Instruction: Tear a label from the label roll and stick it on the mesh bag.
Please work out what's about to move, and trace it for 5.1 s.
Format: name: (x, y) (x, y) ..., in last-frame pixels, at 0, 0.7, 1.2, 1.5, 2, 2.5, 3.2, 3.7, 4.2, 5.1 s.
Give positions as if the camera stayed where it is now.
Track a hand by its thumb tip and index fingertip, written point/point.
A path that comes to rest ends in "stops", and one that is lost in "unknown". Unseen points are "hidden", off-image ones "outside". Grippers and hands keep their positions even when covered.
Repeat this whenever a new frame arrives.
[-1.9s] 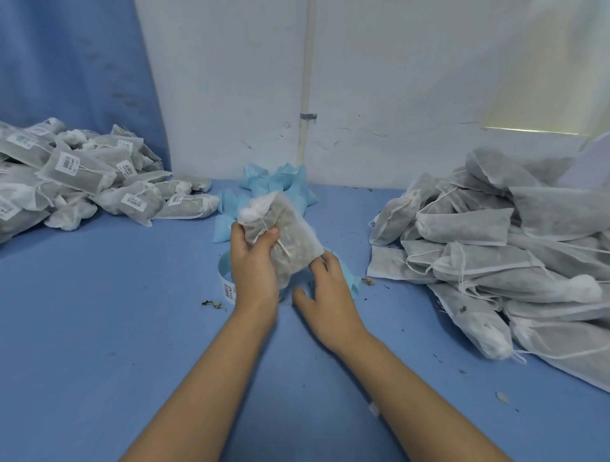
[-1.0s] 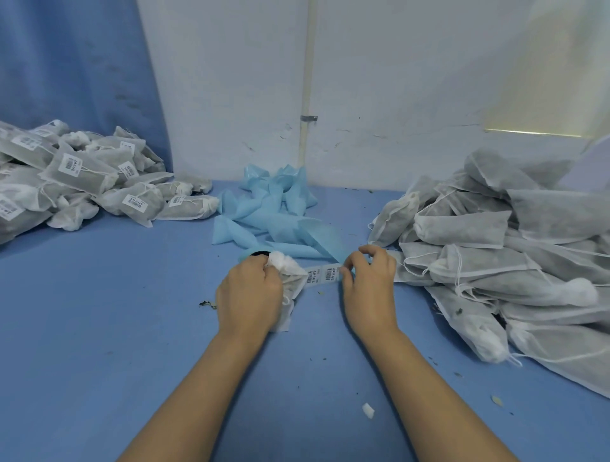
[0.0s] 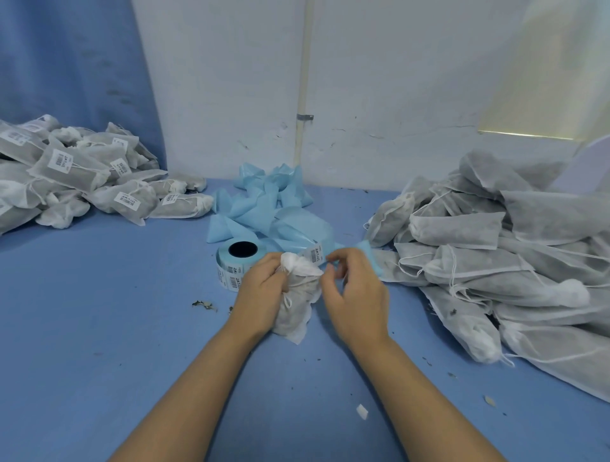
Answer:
white mesh drawstring bag: (296, 296) (299, 300) (300, 303) (298, 303) (290, 269) (287, 246) (288, 238) (312, 250) (319, 250) (19, 251)
white barcode label: (315, 254) (322, 255) (327, 253) (331, 252) (336, 249) (322, 256) (301, 263) (311, 268) (315, 263) hidden
left hand: (278, 279)/(288, 283) (287, 290)/(311, 283) (289, 292)/(311, 290) (288, 291)/(313, 288) (278, 264)/(279, 223) (284, 248)/(268, 213) (288, 234)/(279, 215) (306, 244)/(304, 239) (308, 253)/(315, 266) (311, 254)/(327, 254)
right hand: (331, 265)/(330, 265) (328, 272)/(326, 264) (321, 269)/(319, 259) (327, 265)/(322, 262) (344, 261)/(343, 251) (324, 260)/(325, 258) (297, 264)/(299, 273) (310, 266)/(312, 252) (324, 257)/(321, 251) (374, 268)/(378, 246)

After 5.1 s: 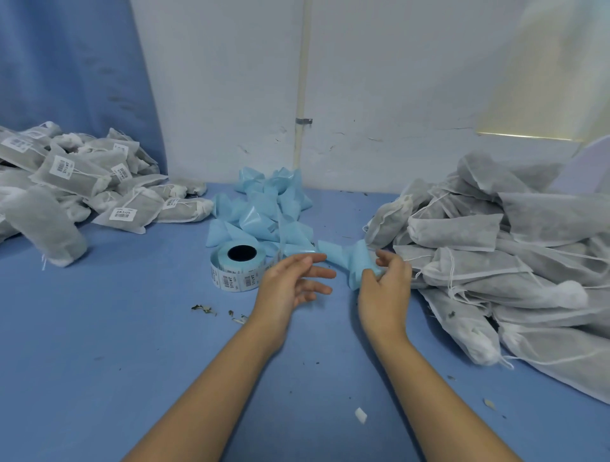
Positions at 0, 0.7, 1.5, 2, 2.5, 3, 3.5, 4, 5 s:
white mesh drawstring bag: (401, 267) (386, 252) (317, 253) (336, 247) (328, 246) (336, 255) (345, 252) (329, 242) (315, 254)
left hand: (309, 257)/(325, 257) (305, 274)/(321, 274) (292, 246)/(308, 259) (305, 264)/(310, 271) (302, 272)/(313, 261) (314, 283)/(328, 263) (305, 273)/(309, 274) (321, 280)/(331, 258) (324, 273)/(325, 282)
right hand: (372, 271)/(376, 249) (387, 284)/(382, 256) (331, 274)/(332, 247) (334, 254)/(332, 257) (334, 271)/(328, 260) (322, 273)/(319, 274) (339, 259)/(328, 259) (335, 272)/(331, 265) (340, 262)/(340, 252)

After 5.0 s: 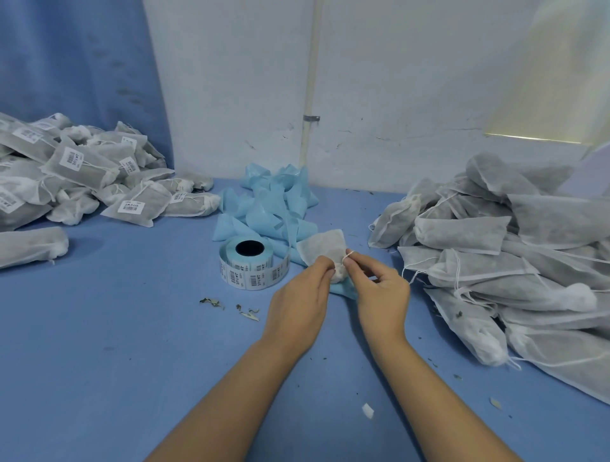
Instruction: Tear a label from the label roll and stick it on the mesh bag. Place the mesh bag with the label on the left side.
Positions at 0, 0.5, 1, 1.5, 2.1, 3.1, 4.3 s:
white mesh drawstring bag: (324, 251) (321, 245) (324, 248) (326, 247) (321, 248) (321, 251) (315, 237)
left hand: (332, 270)/(333, 278) (315, 259)/(323, 266) (316, 259)/(326, 262) (316, 262)/(325, 269) (319, 267)/(327, 267) (317, 266)/(323, 263) (287, 233)/(282, 211)
right hand: (348, 259)/(348, 249) (321, 269)/(319, 266) (321, 269)/(325, 270) (326, 265)/(328, 268) (348, 257)/(345, 257) (343, 259)/(351, 266) (331, 251)/(340, 256)

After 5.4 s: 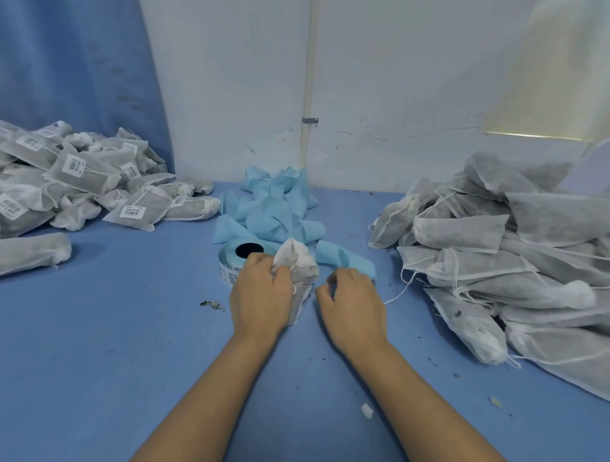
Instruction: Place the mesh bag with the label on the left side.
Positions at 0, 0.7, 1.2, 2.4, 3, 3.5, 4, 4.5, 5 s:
white mesh drawstring bag: (295, 276) (319, 295) (309, 287) (308, 287) (295, 254) (288, 238) (297, 238) (291, 241) (294, 244)
white barcode label: hidden hidden (339, 253) (348, 261) (348, 252) (326, 255) (306, 270) (313, 264) (304, 271)
left hand: (273, 264)/(274, 282) (305, 294)/(296, 299) (294, 286)/(281, 292) (294, 284)/(281, 290) (294, 258)/(282, 224) (292, 243)/(288, 226) (300, 246)/(294, 230) (294, 242)/(292, 228) (292, 236)/(294, 235)
right hand: (327, 280)/(328, 283) (333, 275)/(338, 249) (342, 264)/(356, 248) (356, 259)/(350, 259) (353, 258)/(358, 249) (322, 258)/(320, 259) (301, 268)/(291, 275) (312, 260)/(307, 267) (300, 265)/(303, 282)

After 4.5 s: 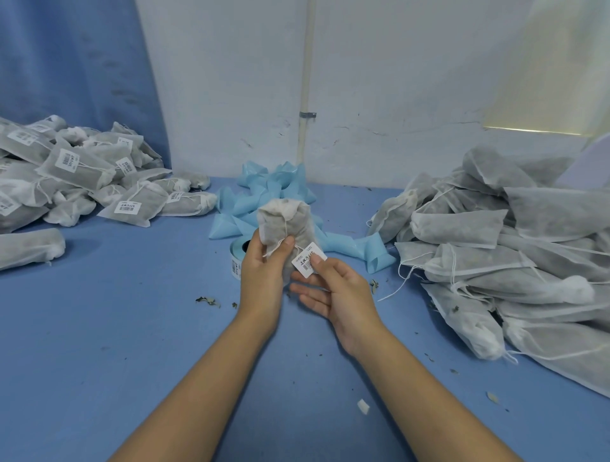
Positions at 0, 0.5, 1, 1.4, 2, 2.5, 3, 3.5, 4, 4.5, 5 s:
white mesh drawstring bag: (287, 236) (290, 239) (321, 238) (319, 240) (97, 218) stops
white mesh drawstring bag: (418, 254) (418, 254) (418, 254) (418, 254) (418, 254) (418, 254) (422, 256) (387, 238) (329, 248) (298, 241) (338, 228)
white mesh drawstring bag: (458, 227) (458, 227) (458, 227) (458, 227) (458, 227) (458, 227) (458, 227) (430, 221) (399, 246) (391, 258) (391, 258)
white barcode label: (309, 259) (300, 267) (324, 258) (321, 258) (79, 216) stops
left hand: (290, 237)/(289, 224) (288, 231)/(291, 230) (316, 245)/(316, 249) (311, 254)/(316, 254) (293, 231)/(278, 223) (329, 250)/(335, 244) (321, 258)/(330, 254) (318, 257)/(323, 254) (316, 245)/(316, 258) (276, 231)/(277, 237) (288, 238)/(307, 242)
right hand: (308, 256)/(304, 262) (297, 260)/(300, 278) (321, 255)/(322, 251) (332, 250)/(328, 253) (337, 248)/(331, 254) (409, 251)/(395, 260) (398, 259)/(394, 259) (360, 251)/(365, 253) (338, 249)/(314, 278) (324, 279)/(336, 235) (331, 257)/(329, 255)

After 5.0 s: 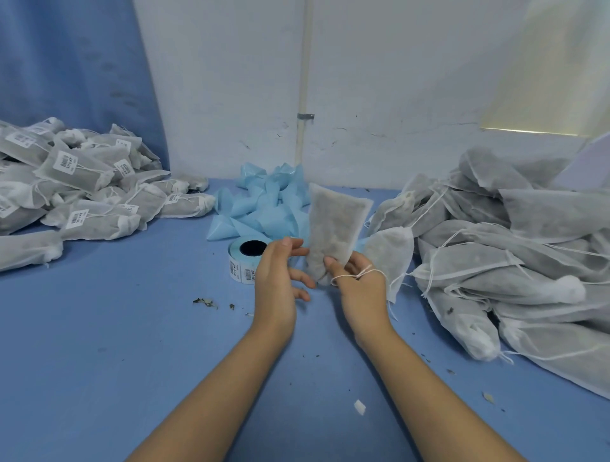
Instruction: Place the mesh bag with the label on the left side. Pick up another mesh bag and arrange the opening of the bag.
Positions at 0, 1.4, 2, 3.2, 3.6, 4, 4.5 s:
white mesh drawstring bag: (335, 229) (329, 252) (329, 246) (322, 247) (327, 248) (332, 248) (328, 252)
left hand: (285, 239)/(304, 243) (310, 265)/(315, 265) (339, 289)/(321, 253) (291, 274)/(308, 254) (310, 273)/(324, 257) (317, 285)/(331, 261) (309, 271)/(305, 279)
right hand: (328, 258)/(326, 255) (317, 269)/(343, 285) (328, 283)/(329, 271) (312, 274)/(302, 265) (312, 267)/(306, 273) (329, 265)/(322, 260) (333, 263)/(330, 270)

